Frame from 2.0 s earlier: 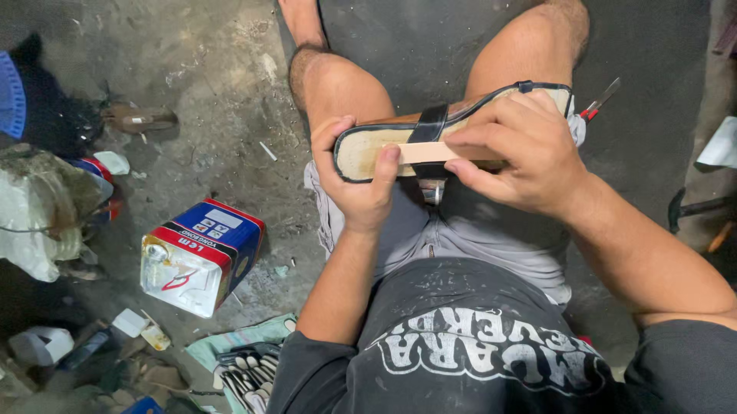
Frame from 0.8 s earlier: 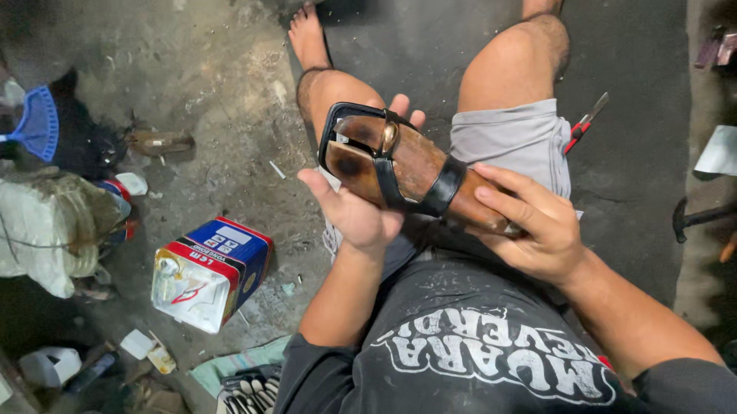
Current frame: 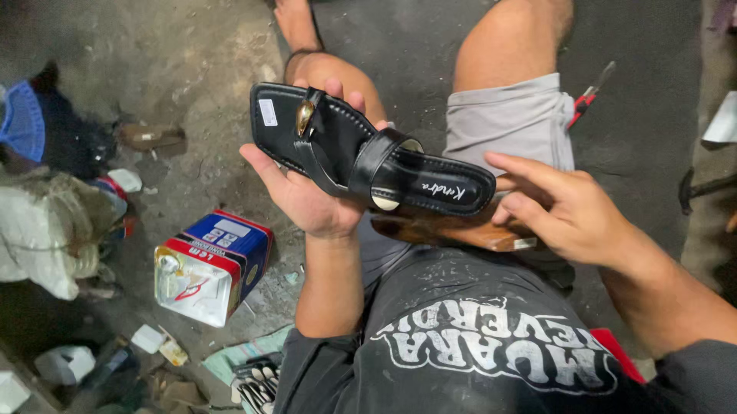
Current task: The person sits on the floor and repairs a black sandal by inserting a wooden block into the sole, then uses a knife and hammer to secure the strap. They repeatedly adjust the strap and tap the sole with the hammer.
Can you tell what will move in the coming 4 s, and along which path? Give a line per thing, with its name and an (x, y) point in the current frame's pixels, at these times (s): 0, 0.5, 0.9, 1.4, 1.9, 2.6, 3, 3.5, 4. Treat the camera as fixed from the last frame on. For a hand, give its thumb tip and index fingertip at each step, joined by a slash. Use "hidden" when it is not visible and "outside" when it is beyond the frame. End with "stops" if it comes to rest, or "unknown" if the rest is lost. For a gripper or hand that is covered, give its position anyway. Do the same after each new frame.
wooden shoe last: (461, 230) (498, 220) (492, 226) (517, 220) (554, 240) (474, 179) (451, 218) (476, 245) (468, 247)
black sandal with gold ornament: (368, 155) outside outside hidden hidden hidden hidden hidden hidden
black sandal with gold ornament: hidden hidden hidden outside (521, 136) (415, 157) (454, 147) (509, 205) (479, 241)
left hand: (238, 150)/(300, 83) (476, 170)/(476, 141) (472, 161)/(469, 138) (501, 155)/(496, 129) (523, 163)/(555, 52) (392, 199)/(434, 132) (379, 172)/(476, 164) (414, 189)/(503, 195) (473, 228)/(490, 132)
right hand: (509, 205)/(491, 159) (677, 126)/(677, 111) outside outside (586, 284)/(627, 226) (507, 225)/(525, 177) (599, 117)/(589, 118) (532, 161)/(525, 128) (517, 179)/(512, 145)

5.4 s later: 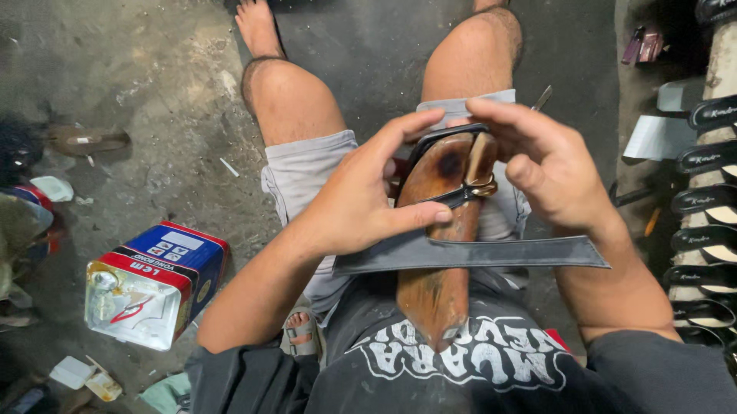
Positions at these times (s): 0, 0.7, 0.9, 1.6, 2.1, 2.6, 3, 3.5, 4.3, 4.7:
wooden shoe last: (443, 230) (487, 257) (486, 263) (508, 320) (448, 210) (399, 207) (372, 210) (372, 212) (373, 142) (374, 105)
black sandal with gold ornament: (443, 224) (478, 219) (478, 227) (513, 253) (440, 199) (389, 211) (393, 208) (392, 210) (384, 179) (399, 171)
left hand: (441, 218)/(434, 118) (422, 234)/(423, 245) (429, 240)/(427, 250) (468, 276)/(535, 229) (391, 183)/(452, 193) (342, 217)/(405, 190) (337, 194)/(389, 187) (334, 200)/(388, 194) (401, 212)/(371, 159) (385, 172)/(370, 126)
right hand: (509, 163)/(485, 121) (549, 129)/(532, 115) (558, 134)/(536, 119) (643, 200)/(601, 165) (566, 151)/(561, 104) (494, 211)/(488, 192) (426, 222)/(423, 211) (421, 228)/(419, 217) (411, 241)/(405, 211) (439, 232)/(432, 196)

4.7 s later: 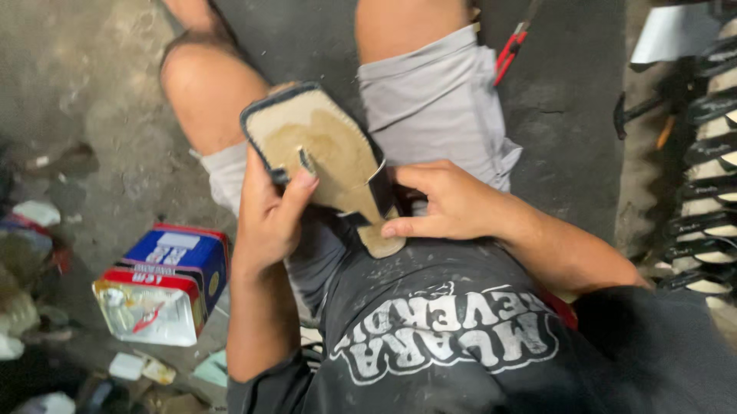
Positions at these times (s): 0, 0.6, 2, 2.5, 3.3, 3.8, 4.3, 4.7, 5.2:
wooden shoe last: (282, 90) (348, 11) hidden (292, 108) (282, 116) (281, 119) (293, 120) (300, 124) hidden
black sandal with gold ornament: (332, 167) (376, 91) (358, 171) (337, 184) (331, 188) (328, 191) (338, 187) (345, 196) (370, 183)
red utility knife: (514, 46) (503, 22) (409, 61) (381, 172) (376, 170) (385, 182) (386, 168) (442, 178) (461, 76)
left hand: (309, 179)/(283, 120) (368, 93)/(317, 35) (347, 147)/(338, 140) (321, 177)/(315, 170) (318, 187)/(311, 178) (316, 190)/(305, 182) (327, 197)/(319, 188) (326, 197)/(322, 190) (362, 197)/(338, 184)
right hand: (393, 224)/(380, 182) (469, 57)/(479, 54) (369, 128)/(384, 103) (397, 203)/(384, 186) (391, 207)/(380, 197) (385, 213)/(378, 201) (386, 214)/(383, 204) (409, 223)/(409, 199) (375, 166)/(416, 119)

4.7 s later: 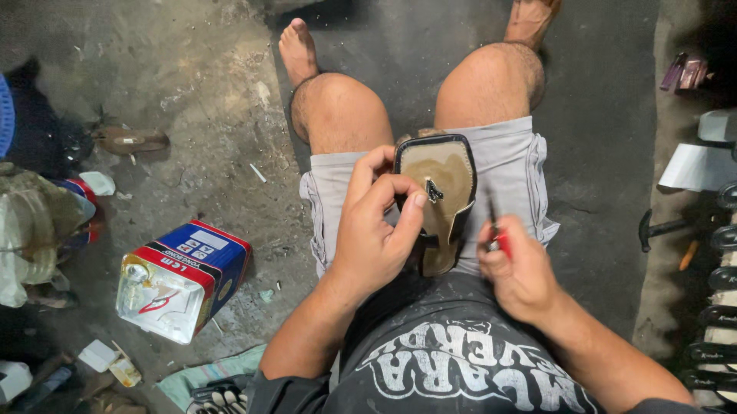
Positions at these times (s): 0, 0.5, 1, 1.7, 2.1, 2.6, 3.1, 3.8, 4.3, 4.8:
wooden shoe last: (421, 135) hidden hidden (456, 142) (404, 133) (386, 138) (388, 136) (402, 152) (392, 148) (381, 145)
black sandal with gold ornament: (436, 201) (458, 198) (480, 190) (464, 168) (431, 162) (412, 166) (419, 163) (415, 174) (400, 171) (401, 169)
red utility knife: (497, 228) (536, 146) (549, 160) (580, 169) stops
wooden-handled hammer: hidden hidden hidden (521, 184) (553, 150) (533, 194) (601, 187) (492, 237) (445, 212) (558, 149)
left hand: (422, 197)/(418, 192) (453, 204)/(435, 189) (464, 177)/(440, 159) (422, 191)/(437, 121) (385, 156)/(337, 113) (364, 153)/(334, 129) (367, 152)/(337, 131) (361, 151)/(338, 133) (358, 153)/(336, 131) (346, 154)/(324, 134)
right hand: (475, 246)/(474, 230) (460, 188)/(508, 158) (529, 176)/(549, 167) (495, 187)/(499, 178) (538, 162)/(559, 153) (533, 234)/(536, 193) (615, 236)/(627, 189) (492, 265)/(479, 237) (475, 243)/(462, 204) (559, 189)/(573, 149)

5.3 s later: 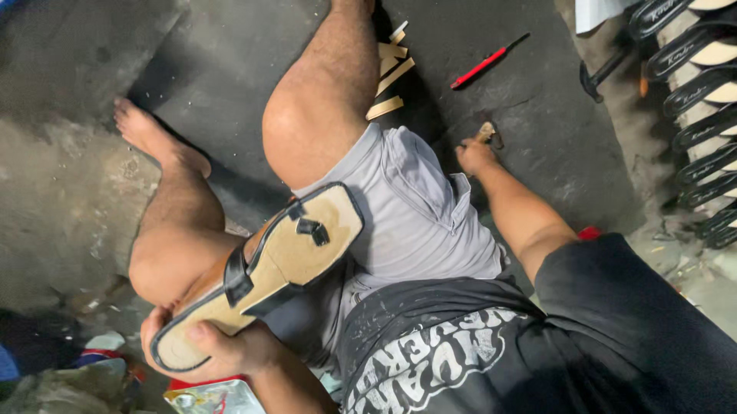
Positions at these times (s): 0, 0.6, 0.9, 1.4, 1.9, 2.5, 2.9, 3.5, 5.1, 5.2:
wooden shoe last: (219, 274) (220, 277) (217, 284) (224, 286) (212, 286) (248, 264) (245, 367) (337, 344) (381, 293) (388, 308)
black sandal with gold ornament: (263, 276) (269, 284) (267, 285) (266, 294) (258, 289) (285, 285) (223, 375) (188, 361) hidden hidden
wooden-handled hammer: (486, 135) (486, 152) (486, 160) stops
flat beige strip: hidden hidden (418, 81) (289, 287) (256, 301) (277, 297) hidden hidden hidden hidden
left hand: (195, 326)/(152, 318) (196, 320)/(162, 310) (206, 333)/(164, 321) (225, 313)/(176, 300) (223, 302)/(177, 298) (191, 324)/(173, 294) outside/(149, 351) outside/(48, 379) (333, 266)/(316, 240) (333, 273)/(310, 248)
right hand: (451, 144)/(459, 135) (408, 93)/(407, 88) (432, 91)/(439, 83) (331, 255)/(333, 247) (256, 300)/(231, 277) (366, 275)/(369, 217) (331, 350)/(289, 347) (372, 348)/(326, 309) unknown

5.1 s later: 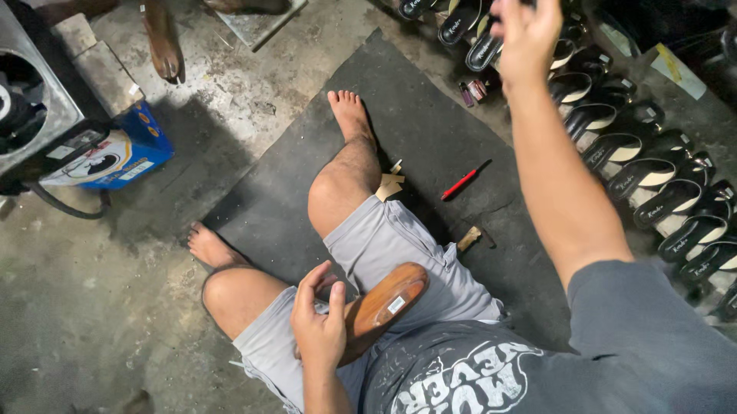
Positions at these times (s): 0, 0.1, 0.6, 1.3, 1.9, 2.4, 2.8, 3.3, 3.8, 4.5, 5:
wooden shoe last: (378, 308) (381, 310) (361, 341) (349, 327) (321, 311) (368, 354) (354, 362) (349, 365) (360, 358) (356, 362) (403, 350)
black sandal with gold ornament: hidden (502, 24) (262, 303) (142, 357) (274, 277) (371, 324) (356, 353) (344, 363) (351, 357) (349, 368) (384, 324)
left hand: (339, 284)/(327, 265) (337, 281)/(321, 261) (299, 324)/(212, 303) (175, 402)/(175, 338) (269, 334)/(317, 284) (312, 348)/(370, 305) (340, 351)/(308, 295) (330, 349)/(301, 295) (330, 355)/(305, 301) (333, 359)/(310, 297) (370, 341)/(354, 340)

